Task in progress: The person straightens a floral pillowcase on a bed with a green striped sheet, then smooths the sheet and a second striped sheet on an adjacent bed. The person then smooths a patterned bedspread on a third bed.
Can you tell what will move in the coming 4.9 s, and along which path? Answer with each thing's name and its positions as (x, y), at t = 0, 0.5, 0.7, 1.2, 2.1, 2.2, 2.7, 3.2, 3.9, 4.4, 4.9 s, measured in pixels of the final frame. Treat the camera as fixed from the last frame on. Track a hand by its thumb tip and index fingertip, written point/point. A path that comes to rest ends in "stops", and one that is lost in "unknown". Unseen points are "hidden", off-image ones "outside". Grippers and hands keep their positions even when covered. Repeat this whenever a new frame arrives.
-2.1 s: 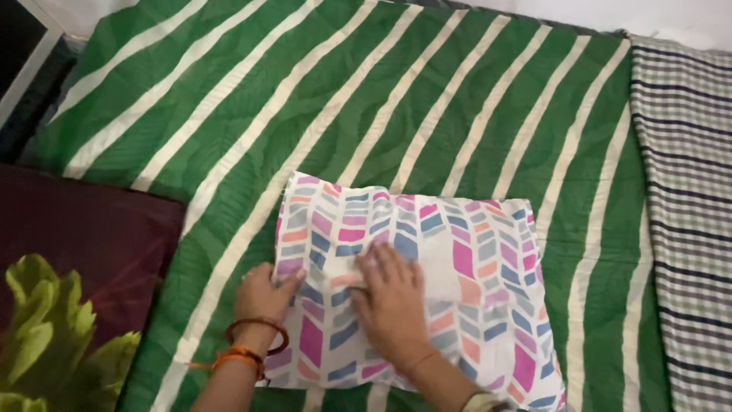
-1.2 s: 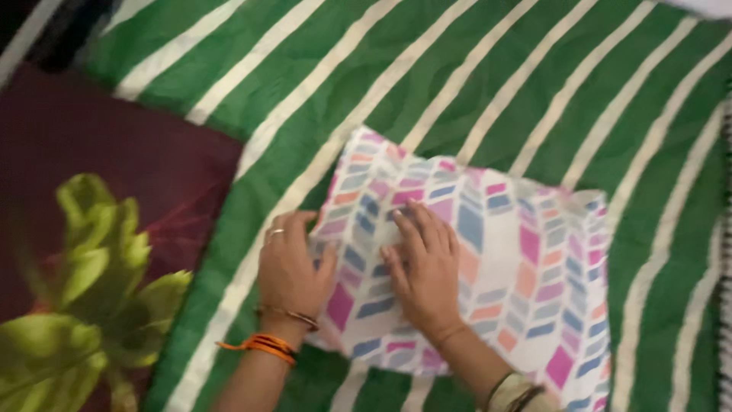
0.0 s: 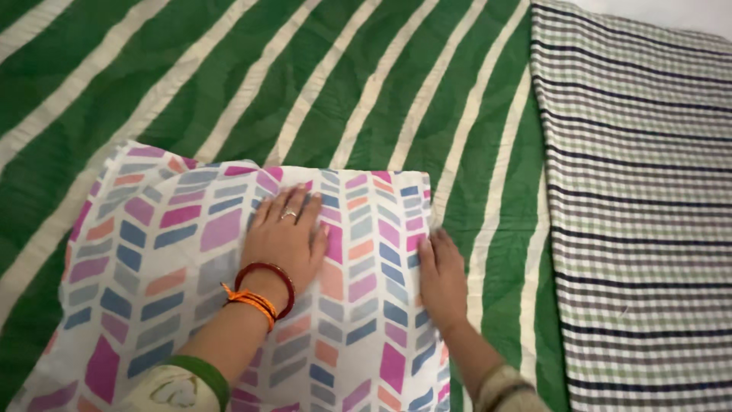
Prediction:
white pillow with colorful chevron pattern: (249, 292) (257, 289) (262, 289) (262, 288) (263, 275) (264, 271) (279, 274) (282, 281) (263, 283) (262, 280) (290, 280)
left hand: (325, 228)/(316, 196) (362, 289)/(354, 240) (261, 256)/(233, 213) (363, 220)/(349, 199) (395, 178)/(385, 191) (385, 175)/(381, 189) (342, 211)/(341, 193) (85, 215)/(113, 199) (109, 322)/(97, 304) (142, 288)/(72, 273) (171, 246)/(171, 258)
right hand: (423, 234)/(435, 224) (417, 331)/(434, 301) (438, 339)/(452, 312) (331, 395)/(335, 322) (403, 322)/(442, 312) (397, 289)/(437, 287) (397, 301)/(435, 286) (234, 232)/(246, 204) (178, 196)/(209, 192) (233, 231)/(249, 192) (422, 240)/(430, 247)

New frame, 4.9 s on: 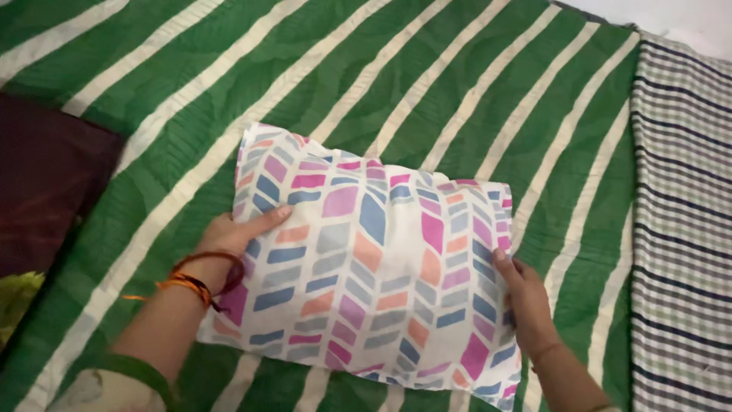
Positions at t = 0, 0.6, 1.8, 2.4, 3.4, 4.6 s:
white pillow with colorful chevron pattern: (368, 265) (297, 241) outside outside outside outside
left hand: (283, 213)/(270, 224) (82, 247)/(118, 226) outside outside outside unknown
right hand: (498, 253)/(499, 262) (419, 182)/(421, 194) outside/(69, 223) outside outside unknown

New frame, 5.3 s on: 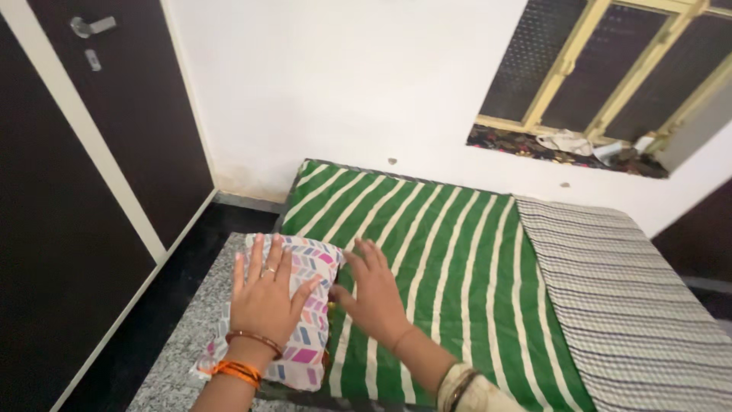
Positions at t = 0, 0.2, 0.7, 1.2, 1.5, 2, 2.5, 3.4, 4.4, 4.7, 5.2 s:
left hand: (315, 281)/(285, 249) (315, 285)/(286, 250) (327, 315)/(300, 279) (359, 351)/(327, 312) (448, 377)/(413, 328) outside/(582, 359) outside/(726, 405) outside outside outside outside
right hand: (337, 291)/(348, 252) (343, 286)/(359, 249) (354, 321)/(372, 287) (400, 362)/(417, 327) (483, 389)/(502, 356) outside/(670, 403) outside outside outside outside outside

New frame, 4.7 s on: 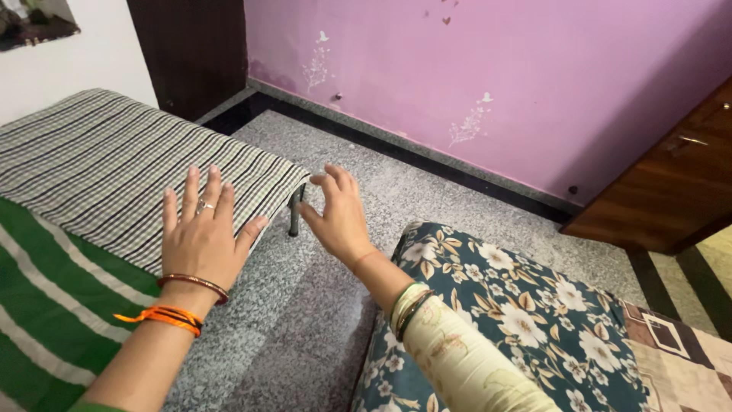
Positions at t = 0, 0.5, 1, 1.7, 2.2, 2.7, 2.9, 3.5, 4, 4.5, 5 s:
left hand: (264, 219)/(227, 183) (271, 211)/(235, 173) (210, 216)/(159, 180) (107, 297)/(39, 272) outside outside outside unknown
right hand: (301, 207)/(314, 180) (297, 204)/(309, 176) (246, 207)/(256, 176) (187, 252)/(196, 219) (98, 364)/(112, 320) outside outside outside outside outside (163, 201)/(166, 181)

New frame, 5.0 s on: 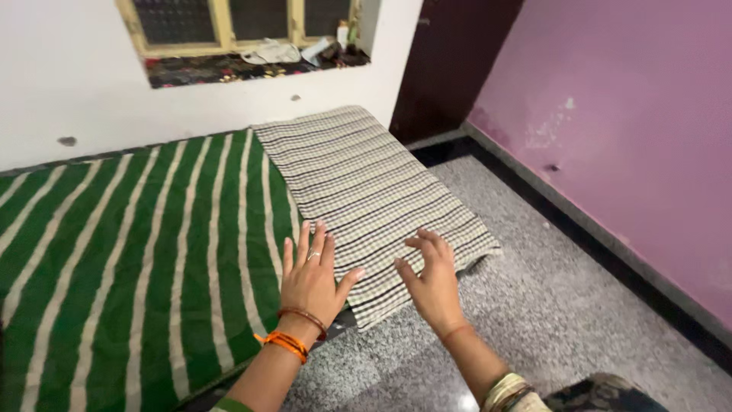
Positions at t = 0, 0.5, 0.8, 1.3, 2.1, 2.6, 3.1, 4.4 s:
left hand: (363, 268)/(327, 234) (425, 209)/(396, 182) (449, 181)/(422, 157) (472, 191)/(439, 174) (499, 238)/(459, 227) (517, 237)/(481, 214) (563, 184)/(540, 163) (583, 149)/(556, 136)
right hand: (399, 263)/(409, 244) (458, 212)/(468, 197) (484, 181)/(492, 168) (512, 187)/(515, 174) (534, 218)/(534, 208) (548, 223)/(548, 204) (594, 188)/(597, 165) (610, 140)/(604, 124)

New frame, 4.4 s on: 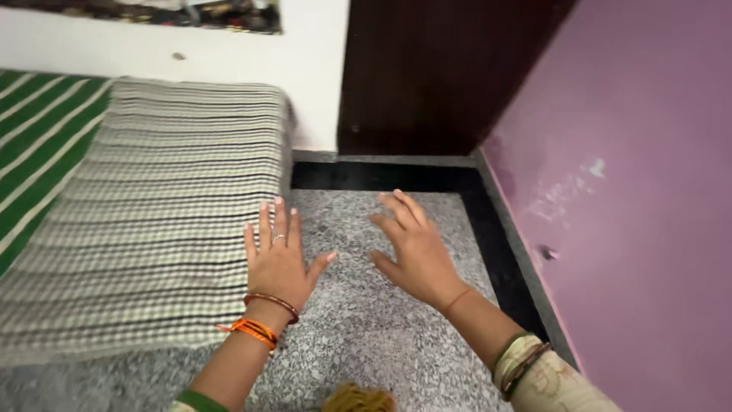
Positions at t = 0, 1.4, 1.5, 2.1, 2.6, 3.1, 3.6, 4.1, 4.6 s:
left hand: (335, 254)/(291, 210) (168, 244)/(124, 200) (151, 245)/(102, 199) (10, 281)/outside outside outside outside outside outside
right hand: (371, 259)/(372, 222) (242, 218)/(261, 160) (228, 220)/(244, 160) (110, 246)/(112, 185) (28, 240)/(21, 182) outside outside outside outside

